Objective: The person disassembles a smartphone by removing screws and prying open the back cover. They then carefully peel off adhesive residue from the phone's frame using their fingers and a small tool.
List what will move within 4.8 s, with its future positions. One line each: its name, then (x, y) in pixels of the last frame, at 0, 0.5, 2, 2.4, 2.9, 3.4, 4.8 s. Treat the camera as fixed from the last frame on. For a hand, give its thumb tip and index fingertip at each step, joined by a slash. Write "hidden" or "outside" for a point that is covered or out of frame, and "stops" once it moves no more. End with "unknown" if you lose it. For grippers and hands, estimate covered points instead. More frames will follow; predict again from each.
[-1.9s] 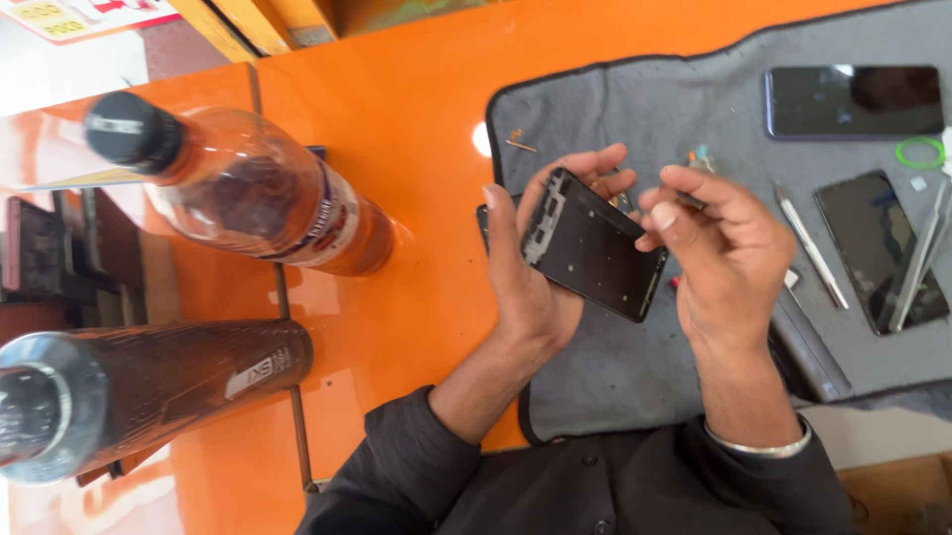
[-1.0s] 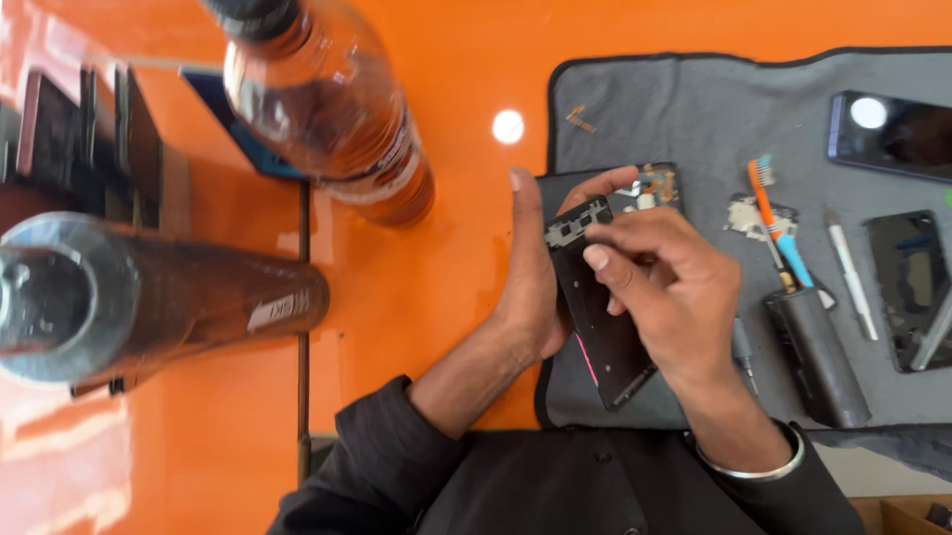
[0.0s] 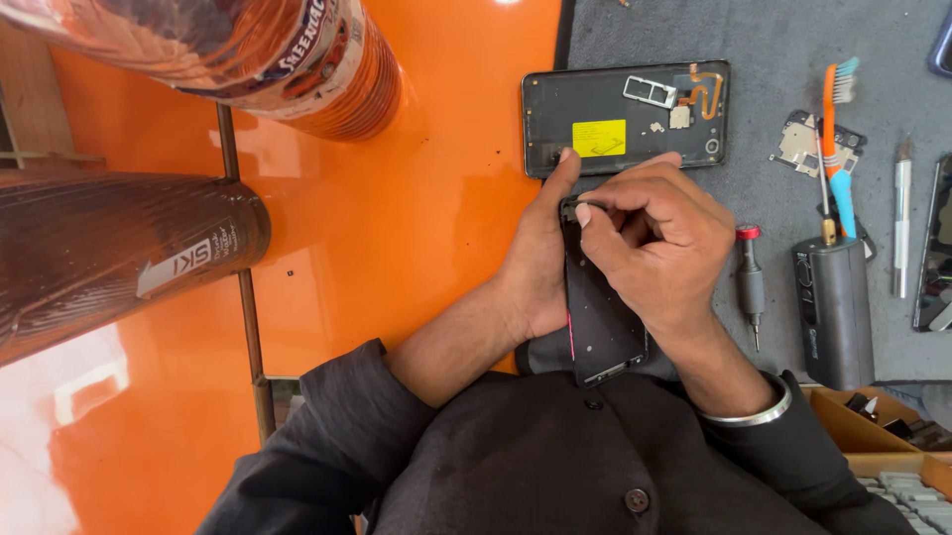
left hand: (567, 152)/(653, 190) (580, 166)/(643, 208) (606, 196)/(680, 212) (602, 196)/(681, 209) (590, 192)/(671, 206) (587, 191)/(669, 204) (583, 191)/(656, 207)
right hand: (584, 205)/(599, 201) (582, 230)/(589, 217) (593, 275)/(586, 270) (592, 287)/(588, 281) (582, 298)/(582, 293) (581, 317)/(577, 311) (573, 288)/(574, 282)

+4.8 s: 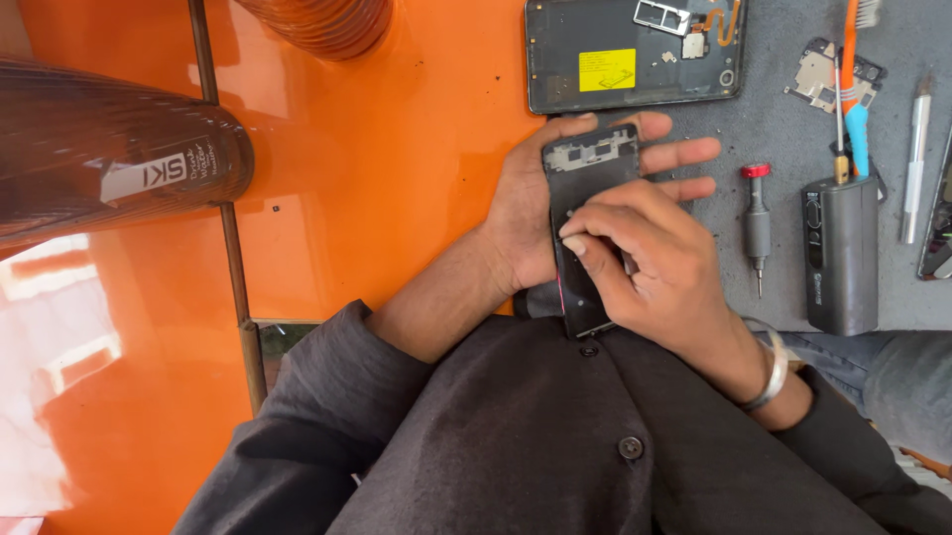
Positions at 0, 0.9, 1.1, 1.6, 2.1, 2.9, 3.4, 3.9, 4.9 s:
right hand: (574, 221)/(575, 212) (567, 208)/(571, 196) (570, 184)/(575, 171) (572, 197)/(577, 185) (571, 229)/(575, 219) (585, 277)/(584, 267) (582, 277)/(581, 268) (585, 288)/(585, 276) (575, 269)/(581, 259)

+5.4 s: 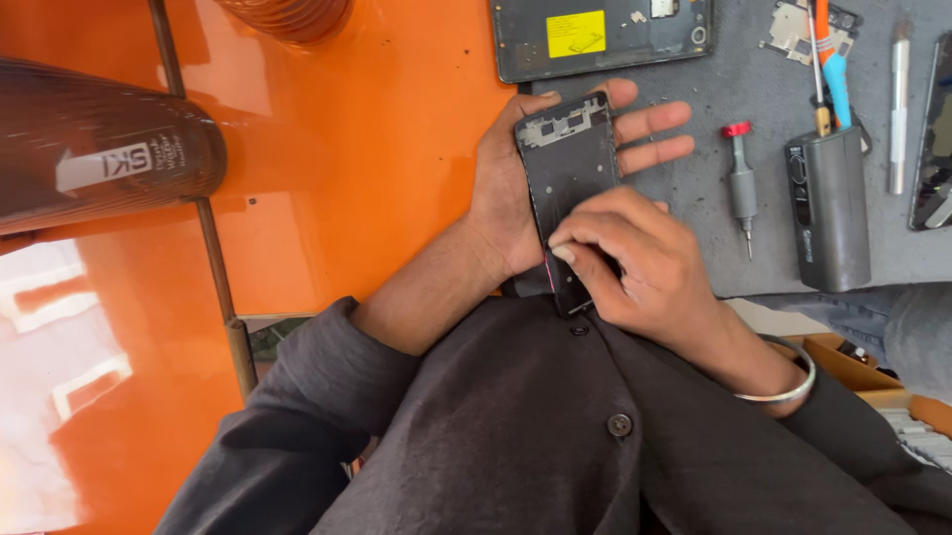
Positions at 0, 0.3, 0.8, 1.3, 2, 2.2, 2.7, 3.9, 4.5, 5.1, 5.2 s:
black phone display panel: (574, 204) (574, 200) (579, 200) (578, 201) (577, 206) (585, 206) (583, 209) (581, 216) stops
left hand: (549, 91)/(633, 97) (544, 87)/(634, 90) (544, 85)/(629, 92) (547, 88)/(630, 94) (551, 92)/(633, 98) (550, 92)/(631, 98) (558, 97)/(636, 104) (553, 102)/(631, 104) (562, 97)/(641, 102) (554, 106)/(638, 105) (557, 113)/(636, 121)
right hand: (563, 244)/(566, 234) (557, 231)/(560, 219) (560, 229)/(565, 218) (566, 235)/(566, 223) (559, 211)/(562, 200) (556, 189)/(564, 177) (556, 178)/(564, 169) (547, 172)/(553, 160) (558, 196)/(562, 186) (553, 214)/(558, 202) (551, 193)/(559, 181)

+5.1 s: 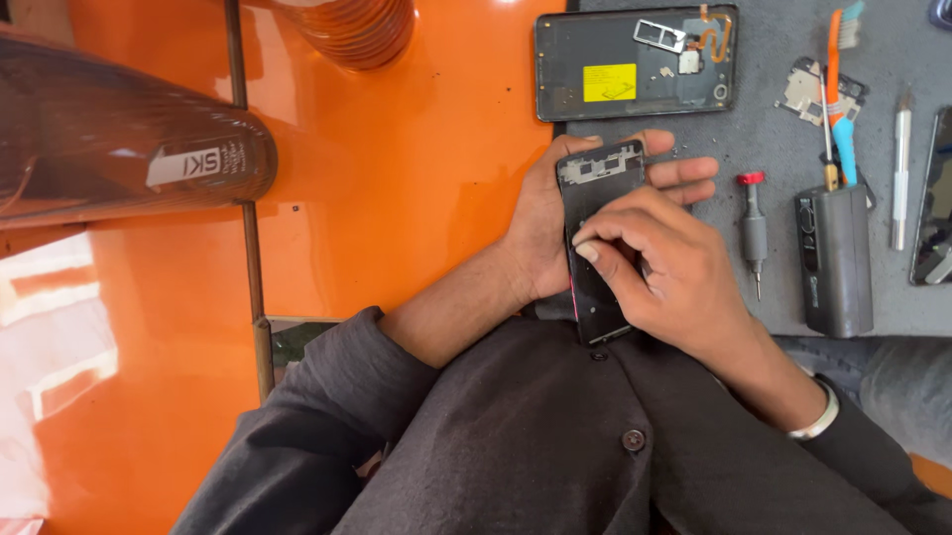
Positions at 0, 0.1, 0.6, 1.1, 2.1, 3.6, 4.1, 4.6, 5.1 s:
black phone display panel: (607, 241) (608, 243) (605, 241) (610, 252) (664, 225) (654, 211) (660, 212) (659, 207) (650, 197)
small metal scraping blade: hidden hidden hidden hidden hidden (634, 206) (667, 178) (674, 167) (609, 191)
left hand: (588, 135)/(668, 140) (590, 142)/(664, 154) (585, 137)/(656, 159) (590, 138)/(634, 168) (576, 65)/(690, 125) (574, 194)/(653, 180) (605, 268)/(657, 179) (607, 267)/(653, 177) (549, 150)/(645, 179)
right hand: (583, 235)/(589, 224) (583, 215)/(591, 204) (578, 193)/(588, 182) (578, 176)/(595, 163) (732, 170)/(710, 155) (627, 216)/(635, 201) (659, 186)/(666, 186) (663, 173)/(672, 179) (600, 202)/(620, 205)

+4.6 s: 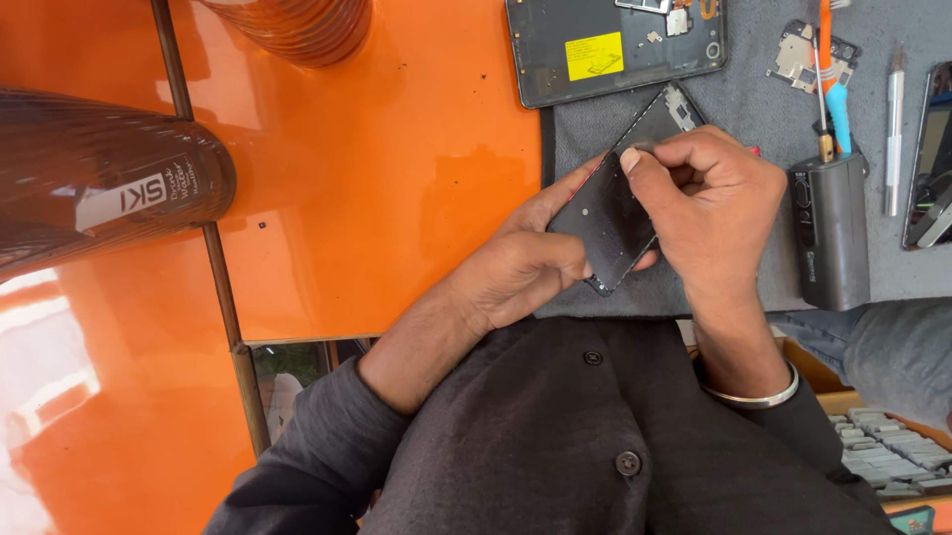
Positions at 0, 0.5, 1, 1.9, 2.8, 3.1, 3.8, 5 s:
black phone display panel: (629, 190) (619, 180) (619, 177) (628, 182) (625, 178) (627, 175) (622, 169) (627, 167)
small metal scraping blade: (641, 147) (576, 178) (579, 183) (612, 164) (606, 163) (607, 165) (595, 165) (594, 166)
left hand: (580, 257)/(620, 158) (510, 137)/(612, 161) (523, 143)/(611, 159) (572, 248)/(610, 151) (567, 229)/(619, 152) (566, 226)/(611, 153) (563, 220)/(602, 149) (529, 144)/(607, 152)
right hand: (631, 154)/(640, 159) (567, 190)/(589, 192) (573, 188)/(592, 195) (607, 172)/(620, 179) (602, 171)/(618, 178) (601, 170)/(617, 180) (587, 169)/(604, 181) (583, 177)/(600, 183)

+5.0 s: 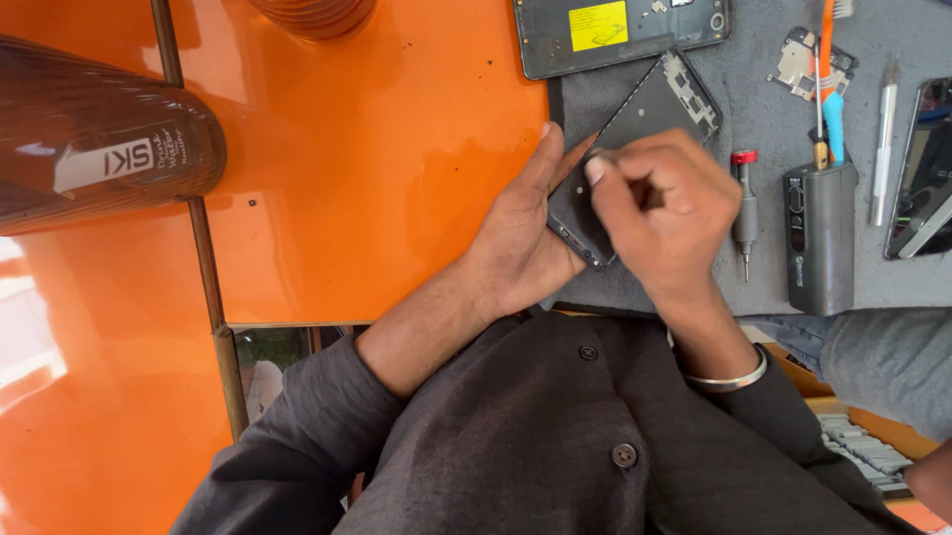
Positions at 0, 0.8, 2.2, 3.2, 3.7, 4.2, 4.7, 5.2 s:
small metal scraping blade: (602, 155) (596, 169) hidden (616, 150) (614, 144) (613, 141) (586, 164) (583, 167)
left hand: (537, 129)/(613, 143) (535, 125)/(612, 138) (543, 124)/(606, 156) (554, 152)/(617, 124) (573, 223)/(605, 133) (575, 181)/(617, 128) (513, 115)/(612, 126) (513, 114)/(606, 129)
right hand: (590, 165)/(607, 172) (584, 178)/(603, 184) (560, 157)/(582, 158) (612, 160)/(622, 149) (609, 151)/(621, 153) (606, 153)/(619, 160) (576, 171)/(596, 177) (577, 177)/(598, 187)

